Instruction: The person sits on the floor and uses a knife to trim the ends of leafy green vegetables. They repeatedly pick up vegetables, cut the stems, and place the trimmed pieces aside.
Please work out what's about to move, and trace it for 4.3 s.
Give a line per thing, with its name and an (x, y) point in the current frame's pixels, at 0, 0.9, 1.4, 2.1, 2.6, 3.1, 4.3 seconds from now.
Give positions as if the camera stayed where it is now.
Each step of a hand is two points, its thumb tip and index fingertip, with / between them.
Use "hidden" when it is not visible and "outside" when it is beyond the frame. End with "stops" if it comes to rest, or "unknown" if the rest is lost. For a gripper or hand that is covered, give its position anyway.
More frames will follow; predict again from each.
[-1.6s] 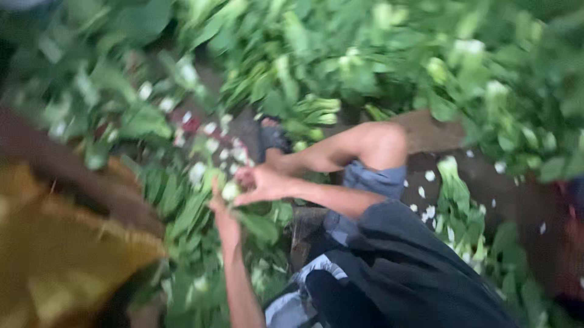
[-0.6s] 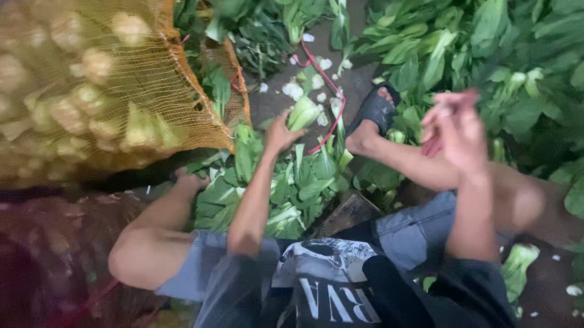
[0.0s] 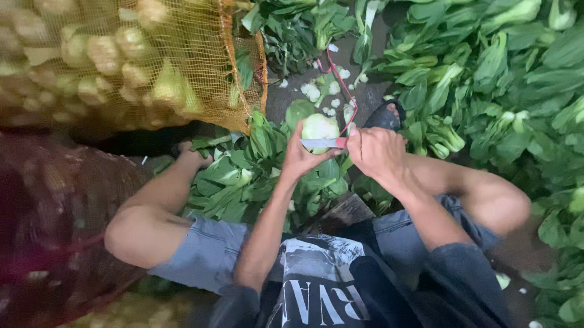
red utility knife: (330, 143) (432, 127) (496, 117) (338, 131) (335, 138) (349, 145) (522, 48)
bok choy: (318, 133) (375, 155) hidden hidden hidden hidden hidden
bok choy: hidden (263, 138) (264, 134) (320, 133) (320, 139) (323, 154) hidden
left hand: (336, 154)/(317, 121) (297, 144)/(291, 153) (276, 130)/(258, 130) (329, 148)/(312, 118) (328, 154)/(317, 124) (326, 165)/(320, 140) (295, 168)/(290, 170)
right hand: (355, 132)/(357, 142) (390, 128)/(383, 121) (490, 92)/(473, 92) (355, 129)/(357, 133) (345, 136)/(349, 139) (359, 142)/(363, 143) (565, 17)/(530, 37)

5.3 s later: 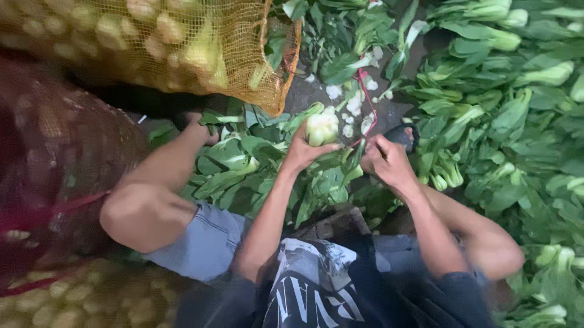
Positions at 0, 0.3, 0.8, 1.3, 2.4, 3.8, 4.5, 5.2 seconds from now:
red utility knife: (376, 150) (339, 146) (373, 149) hidden hidden hidden (524, 225) (460, 268)
bok choy: (322, 133) (327, 136) (329, 156) (308, 180) hidden hidden hidden hidden
orange mesh sack of greens: (155, 46) (155, 46) (155, 46) (155, 46) (144, 27) outside (165, 18) (156, 24)
left hand: (336, 146)/(325, 118) (338, 152)/(330, 126) (334, 166)/(334, 140) (307, 141)/(306, 138) (295, 56)/(288, 42) (248, 13)/(238, 0) (252, 24)/(243, 12) unknown
right hand: (365, 150)/(365, 149) (352, 144)/(361, 151) (375, 151)/(378, 142) (326, 174)/(332, 149) (353, 164)/(357, 149) (353, 173)/(357, 165) (353, 175)/(356, 167) (346, 187)/(351, 178)

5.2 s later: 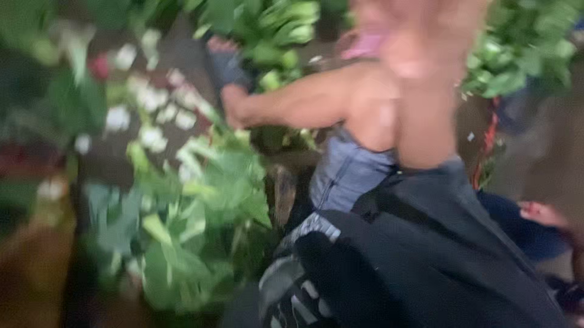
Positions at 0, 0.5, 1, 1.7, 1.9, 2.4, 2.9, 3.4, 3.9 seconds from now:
red utility knife: (363, 44) (343, 1) outside outside outside (192, 3) (183, 62) (205, 58) (199, 45)
bundle of bok choy: hidden hidden hidden outside (17, 33) (69, 80) stops
bok choy: hidden hidden hidden hidden hidden (55, 187) (55, 187) (55, 187) (102, 192)
right hand: (222, 119)/(216, 102) (202, 109)/(198, 96) (207, 98)/(206, 88) (186, 98)/(185, 88) (176, 103)/(176, 95) (189, 40)/(165, 33) (190, 95)/(178, 96) (204, 92)/(193, 92) (199, 81)/(186, 82)

